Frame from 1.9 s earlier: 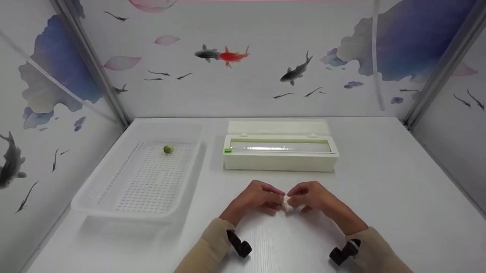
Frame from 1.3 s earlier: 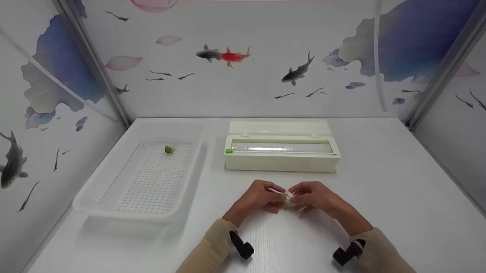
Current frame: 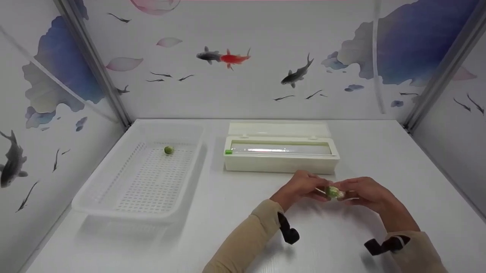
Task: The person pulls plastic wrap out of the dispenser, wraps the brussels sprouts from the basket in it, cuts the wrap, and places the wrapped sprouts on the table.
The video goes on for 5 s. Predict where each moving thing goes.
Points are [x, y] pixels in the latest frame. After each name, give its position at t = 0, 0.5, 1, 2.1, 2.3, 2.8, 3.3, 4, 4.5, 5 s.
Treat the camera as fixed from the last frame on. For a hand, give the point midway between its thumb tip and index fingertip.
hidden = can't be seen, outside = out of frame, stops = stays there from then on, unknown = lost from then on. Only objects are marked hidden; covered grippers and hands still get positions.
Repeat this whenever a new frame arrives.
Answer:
plastic-wrapped brussels sprout: [334, 193] [348, 187] [352, 189] [354, 195] stops
left hand: [334, 185] [345, 183] [349, 188] [341, 193] [331, 191] [303, 186] [276, 170] [248, 150] [246, 149] [241, 150]
right hand: [335, 186] [349, 183] [356, 191] [361, 192] [362, 189] [355, 182] [338, 169] [326, 151] [320, 150] [320, 152]

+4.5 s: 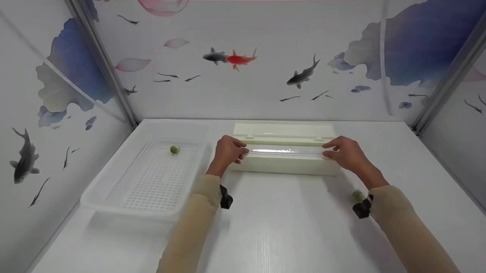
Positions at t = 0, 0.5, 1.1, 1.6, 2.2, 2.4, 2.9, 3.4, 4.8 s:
clear plastic wrap sheet: [286, 152] [282, 151] [283, 152] [283, 152] [283, 150] [283, 149] [283, 145] [285, 142] [288, 132]
left hand: [251, 149] [246, 150] [247, 153] [247, 153] [245, 148] [245, 145] [245, 137] [245, 129] [244, 109]
right hand: [325, 151] [326, 153] [327, 155] [326, 156] [328, 151] [328, 149] [330, 140] [332, 133] [342, 110]

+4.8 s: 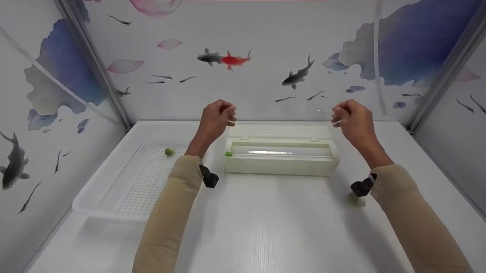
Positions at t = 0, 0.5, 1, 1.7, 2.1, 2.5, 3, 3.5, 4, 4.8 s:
clear plastic wrap sheet: [283, 133] [284, 124] [286, 114] [289, 122] [290, 131] [291, 153] [285, 187] [282, 201] stops
left hand: [239, 110] [238, 94] [238, 77] [234, 93] [233, 111] [233, 142] [235, 201] [233, 239] stops
right hand: [337, 111] [342, 91] [350, 73] [365, 85] [371, 104] [368, 149] [350, 208] [339, 233] [337, 230] [341, 233]

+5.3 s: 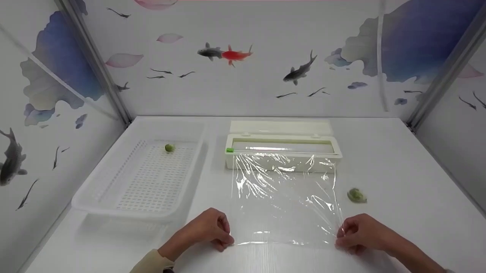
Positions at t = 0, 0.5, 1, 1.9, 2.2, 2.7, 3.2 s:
left hand: [234, 238] [236, 235] [237, 216] [209, 144] [196, 130] [184, 117] [170, 118]
right hand: [342, 242] [340, 236] [337, 232] stops

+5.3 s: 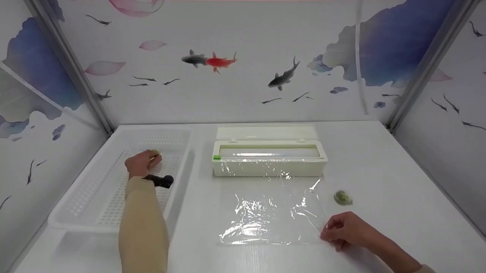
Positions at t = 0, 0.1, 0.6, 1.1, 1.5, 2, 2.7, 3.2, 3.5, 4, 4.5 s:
bare brussels sprout: [155, 154] [154, 148] [144, 135] [145, 126] [157, 122] [184, 126] [223, 147] [247, 169] [258, 181] [270, 201] [271, 215]
left hand: [164, 153] [158, 147] [148, 135] [151, 125] [160, 122] [185, 126] [224, 148] [248, 167] [259, 181] [270, 200] [273, 214]

